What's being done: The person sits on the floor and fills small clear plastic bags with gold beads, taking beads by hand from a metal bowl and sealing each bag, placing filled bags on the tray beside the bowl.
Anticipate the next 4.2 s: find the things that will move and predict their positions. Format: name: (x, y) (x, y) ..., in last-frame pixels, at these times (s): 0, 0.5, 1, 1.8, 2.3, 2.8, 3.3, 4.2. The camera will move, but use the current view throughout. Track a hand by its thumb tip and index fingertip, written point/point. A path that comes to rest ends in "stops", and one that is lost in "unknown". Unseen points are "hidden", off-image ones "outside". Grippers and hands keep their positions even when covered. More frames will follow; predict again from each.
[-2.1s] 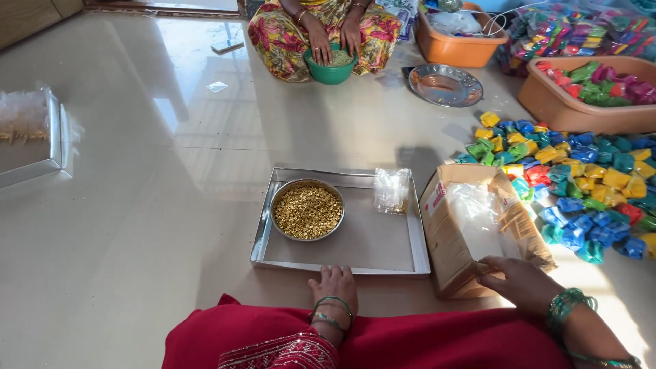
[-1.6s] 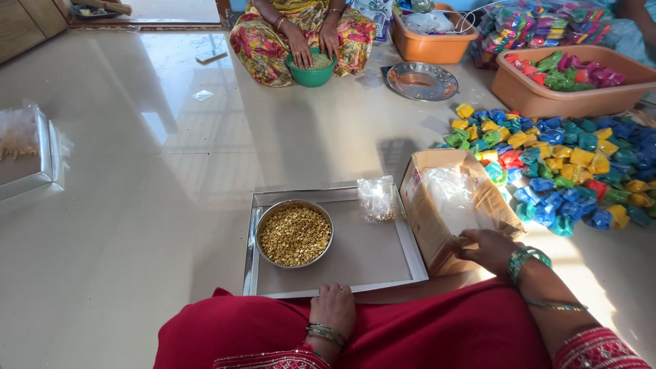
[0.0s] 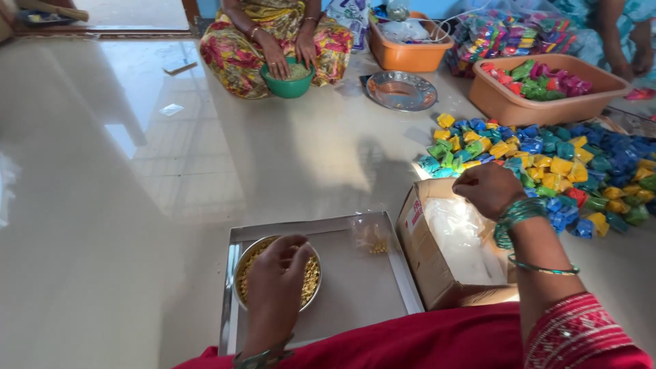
small clear plastic bag: hidden hidden (467, 201) (232, 260) (229, 271) (237, 272) (330, 287) (339, 294)
right hand: (457, 193)/(460, 191) (456, 260)/(456, 235) (479, 205)/(475, 199) (331, 297)/(324, 283) (280, 285)/(280, 278) (277, 279)/(275, 275) (354, 258)/(343, 258) (352, 286)/(348, 289)

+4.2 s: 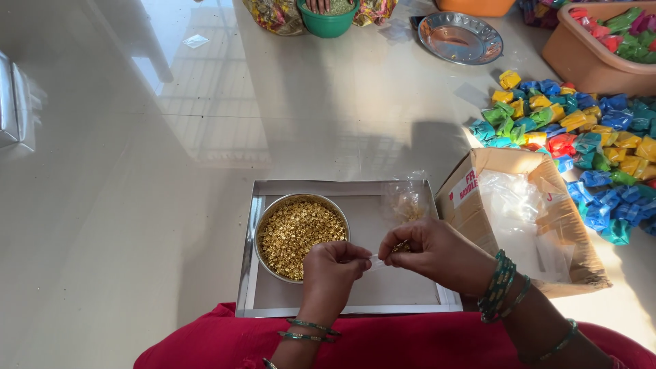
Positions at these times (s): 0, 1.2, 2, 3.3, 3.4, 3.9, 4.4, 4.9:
small clear plastic bag: (374, 263) (377, 259) (333, 233) (417, 209) (416, 209) (410, 214) stops
small clear plastic bag: hidden hidden hidden hidden hidden hidden (529, 211) (520, 221)
left hand: (368, 262)/(369, 256) (366, 258)/(368, 253) (306, 223)/(312, 217) (339, 233)/(338, 224) (337, 233)/(337, 223) (320, 230)/(322, 219) (302, 233)/(305, 223) (313, 237)/(316, 227)
right hand: (389, 258)/(383, 261) (386, 253)/(378, 255) (359, 240)/(353, 241) (430, 209)/(426, 200) (433, 207)/(429, 194) (528, 228)/(533, 208) (540, 226)/(534, 219) (521, 243)/(525, 235)

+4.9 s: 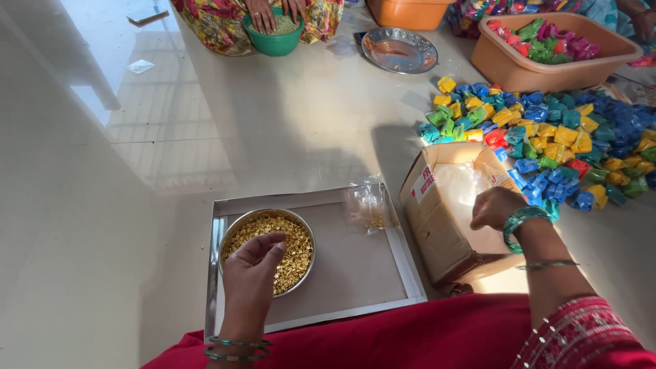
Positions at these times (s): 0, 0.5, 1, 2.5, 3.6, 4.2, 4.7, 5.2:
small clear plastic bag: (472, 210) (417, 191) (277, 241) (312, 241) (310, 239) (306, 240) (305, 238) (294, 244)
left hand: (282, 244)/(285, 235) (311, 245)/(314, 236) (286, 246)/(288, 242) (304, 252)/(299, 247) (304, 249)/(301, 247) (306, 250)/(302, 247) (305, 248)/(301, 245) (278, 236)/(277, 232)
right hand: (474, 230)/(477, 222) (451, 183)/(441, 180) (334, 233)/(326, 229) (337, 226)/(328, 226) (328, 228)/(323, 232) (326, 224)/(320, 228) (323, 223)/(318, 222) (312, 238)/(309, 237)

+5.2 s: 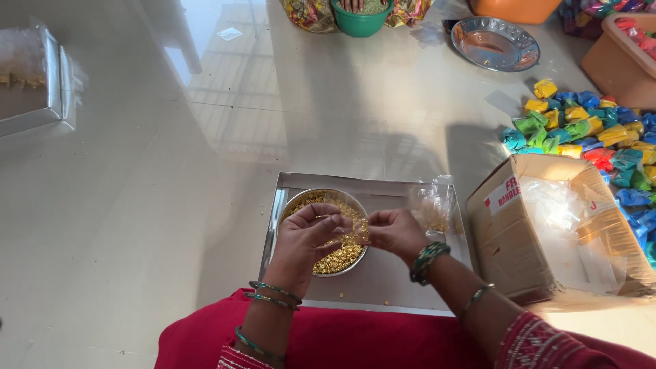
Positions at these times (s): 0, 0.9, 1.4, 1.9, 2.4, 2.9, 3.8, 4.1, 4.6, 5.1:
small clear plastic bag: (354, 228) (430, 239) (428, 210) (430, 212) (430, 212) (430, 212) (430, 212) hidden hidden hidden
small clear plastic bag: hidden hidden hidden hidden hidden hidden (560, 220) (422, 224) (318, 201) (313, 207)
left hand: (336, 217)/(335, 212) (345, 220)/(341, 209) (385, 322)/(384, 312) (348, 281)/(348, 284) (353, 279)/(353, 285) (339, 284)/(338, 289) (317, 228)/(313, 228) (392, 234)/(395, 217) (313, 198)/(310, 196) (305, 206)/(300, 207)
right hand: (365, 225)/(362, 224) (446, 235)/(444, 234) (443, 206)/(442, 196) (392, 294)/(390, 291) (380, 241)/(380, 236) (571, 183)/(574, 188) (575, 229)/(576, 222) (451, 217)/(436, 216) (364, 229)/(360, 224) (337, 232)/(338, 231)

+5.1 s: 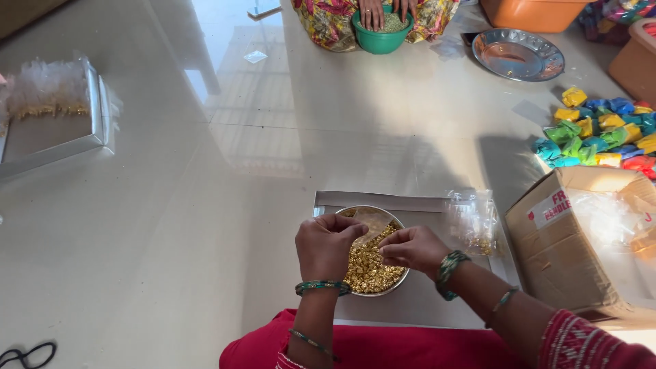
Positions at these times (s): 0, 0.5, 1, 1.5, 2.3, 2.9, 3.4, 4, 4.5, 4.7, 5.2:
small clear plastic bag: (371, 225) (399, 242) (406, 241) (408, 240) (393, 233) (402, 231) (473, 253) (481, 239) stops
left hand: (363, 224)/(357, 225) (389, 243)/(382, 239) (390, 247)/(386, 245) (393, 246)/(387, 243) (384, 230)/(384, 229) (381, 219)/(392, 218) (387, 229)/(388, 222) (387, 227)/(388, 220) (369, 223)/(369, 215) (369, 224)/(368, 216) (372, 232)/(371, 225)
right hand: (386, 249)/(385, 248) (411, 226)/(400, 222) (408, 228)/(401, 226) (414, 227)/(404, 227) (418, 212)/(406, 208) (419, 217)/(410, 213) (485, 254)/(481, 254) (437, 283)/(432, 278) (421, 287)/(419, 284) (447, 227)/(440, 220) (601, 238)/(596, 239)

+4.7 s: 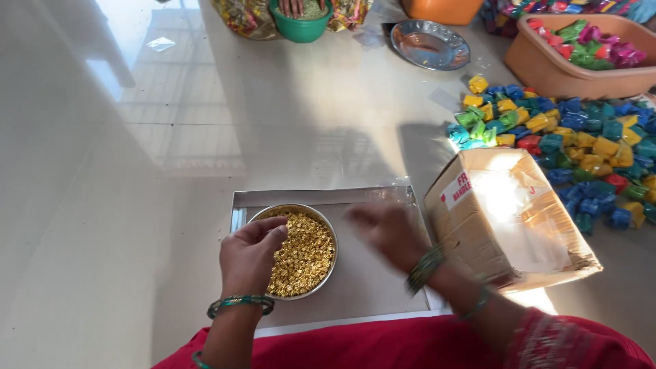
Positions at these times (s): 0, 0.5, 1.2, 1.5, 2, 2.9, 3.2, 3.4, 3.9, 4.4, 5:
small clear plastic bag: hidden (485, 214) (408, 204) (360, 246) (328, 240) (288, 225) (296, 231) (297, 230) (285, 222) (310, 226) (396, 226)
left hand: (283, 227)/(283, 218) (287, 234)/(287, 227) (343, 233)/(343, 211) (352, 240)/(351, 239) (311, 230)/(311, 227) (275, 238)/(270, 237) (281, 243)/(280, 241) (284, 243)/(282, 240) (276, 223)/(273, 224) (299, 229)/(302, 229) (321, 252)/(315, 238)
right hand: (362, 219)/(355, 212) (492, 211)/(489, 211) (449, 196)/(426, 186) (382, 226)/(366, 221) (366, 211)/(353, 217) (321, 226)/(318, 223) (305, 222)/(301, 216) (306, 223)/(300, 217) (329, 222)/(323, 218) (330, 229)/(322, 199) (412, 224)/(412, 222)

